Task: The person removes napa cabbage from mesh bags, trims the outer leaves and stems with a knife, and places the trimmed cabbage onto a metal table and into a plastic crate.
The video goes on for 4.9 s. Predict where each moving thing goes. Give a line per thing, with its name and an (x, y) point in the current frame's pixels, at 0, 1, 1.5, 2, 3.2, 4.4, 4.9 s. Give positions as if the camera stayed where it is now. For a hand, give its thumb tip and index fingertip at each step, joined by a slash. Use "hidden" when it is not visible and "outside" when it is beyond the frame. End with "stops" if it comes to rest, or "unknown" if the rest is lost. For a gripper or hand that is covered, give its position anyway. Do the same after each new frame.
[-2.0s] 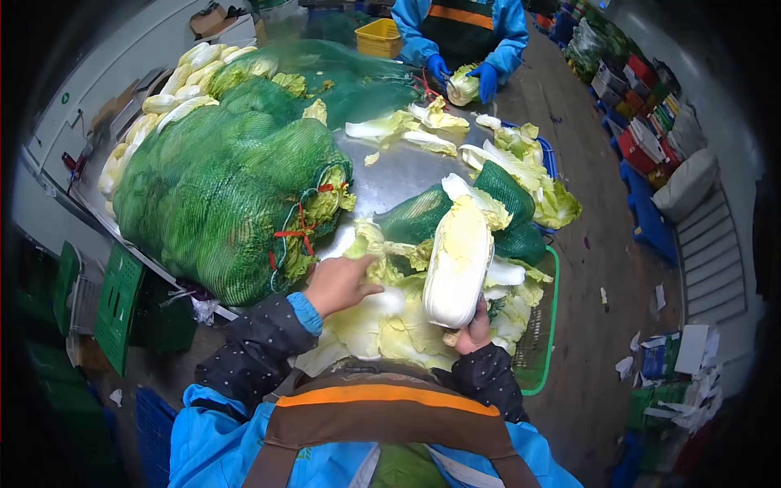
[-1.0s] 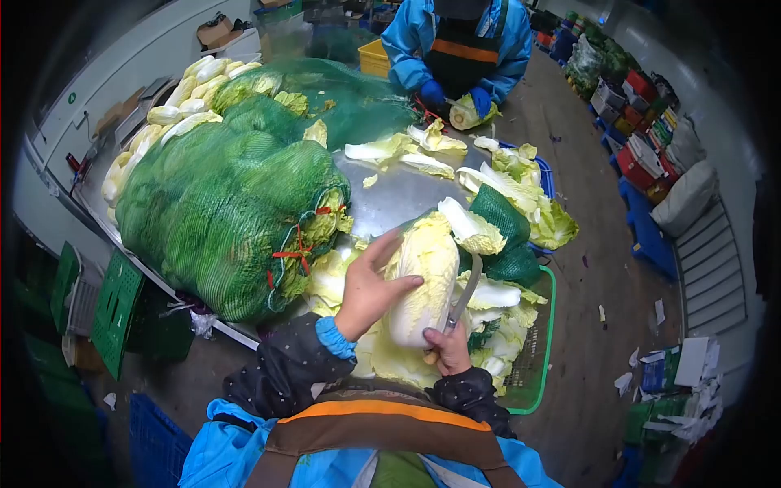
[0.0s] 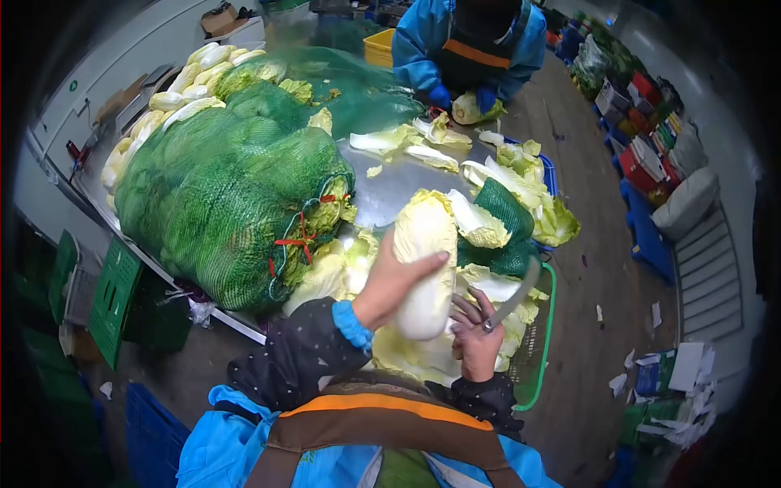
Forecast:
pale trimmed napa cabbage: (425, 265) (448, 266) (427, 286) (436, 293) (444, 282) (431, 293) (444, 286)
curved knife with wooden handle: (498, 317) (477, 317) (467, 300) (476, 309) (485, 309) (472, 315) (475, 300)
pale yellow cabbage leaf: hidden (397, 326) (387, 340) hidden hidden hidden hidden
left hand: (442, 257)/(417, 223) (401, 312)/(402, 304) (429, 242)/(432, 215) (401, 242)/(402, 237) (429, 318)/(406, 284) (427, 313)/(402, 284) (391, 296)/(365, 258)
right hand: (457, 317)/(475, 287) (466, 307)/(455, 299) (476, 316)/(435, 298) (446, 325)/(451, 292) (442, 318)/(468, 290) (436, 321)/(456, 299) (469, 301)/(444, 293)

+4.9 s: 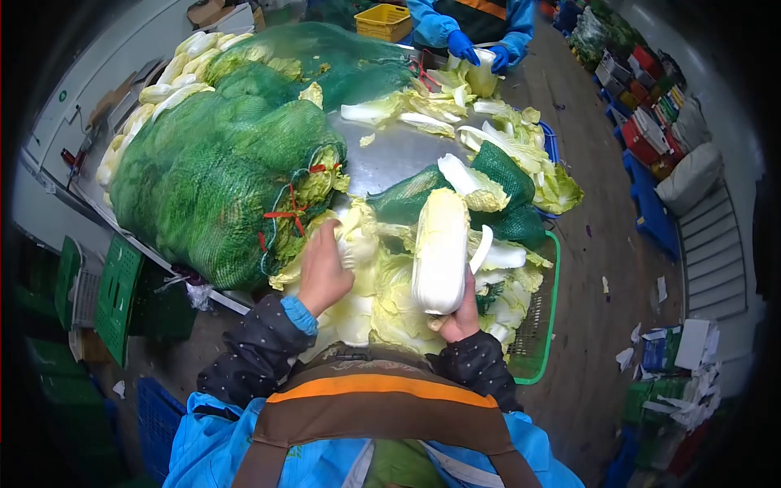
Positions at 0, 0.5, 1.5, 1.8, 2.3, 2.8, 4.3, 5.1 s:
pale trimmed napa cabbage: (441, 251) (414, 262) (442, 228) (333, 301) (107, 161) (110, 131) hidden hidden
curved knife with wooden handle: (473, 266) (445, 278) (398, 254) (383, 246) (343, 221) (302, 195) (580, 288) (488, 212)
green mesh bag: (488, 201) (488, 201) (488, 201) (488, 201) (488, 201) (488, 201) (554, 161) (433, 184)
left hand: (382, 263)/(353, 224) (401, 235)/(394, 223) (385, 283)/(362, 246) (251, 290)/(285, 218) (84, 183)/(101, 171) (105, 144)/(106, 146) (416, 72)/(426, 92) (380, 199)/(402, 163)
right hand: (467, 267)/(441, 259) (424, 294)/(420, 274) (466, 257)/(417, 246) (379, 287)/(362, 280) (269, 159)/(243, 164) (285, 205)/(294, 204) (559, 276)/(556, 270) (473, 219)/(471, 208)

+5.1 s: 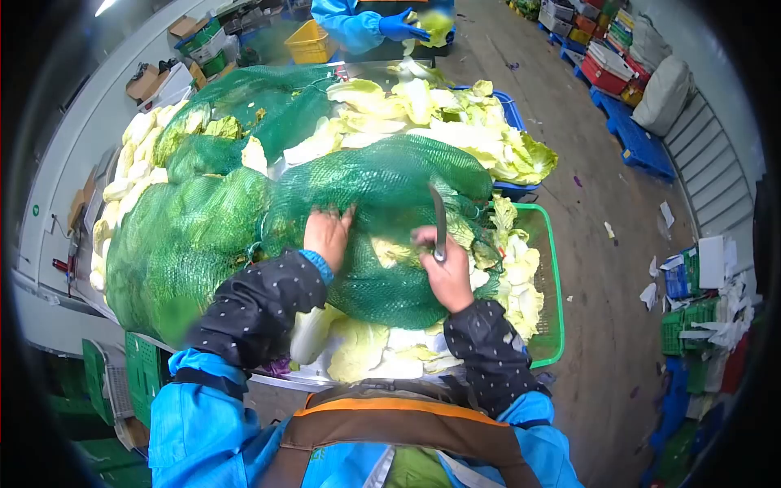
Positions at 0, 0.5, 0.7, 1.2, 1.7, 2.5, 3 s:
curved knife with wooden handle: (439, 238) (437, 287) (421, 275) (487, 292) (467, 346) (568, 379) hidden
green mesh bag: (381, 220) (384, 233) (379, 231) (396, 214) (392, 231) (413, 246) (526, 256)
napa cabbage with browned leaves: (393, 253) (393, 253) (393, 253) (406, 279) (395, 305) hidden hidden
left hand: (338, 246)/(348, 203) (367, 278)/(343, 245) (348, 268)/(336, 250) (350, 238)/(349, 237) (325, 249)/(330, 249) (379, 183)/(429, 138) (225, 274)/(315, 225)
right hand: (426, 251)/(420, 240) (416, 295)/(411, 286) (408, 280)/(405, 273) (473, 292)/(464, 288) (437, 358)/(453, 351) (553, 373)/(560, 359) (726, 170)/(711, 155)

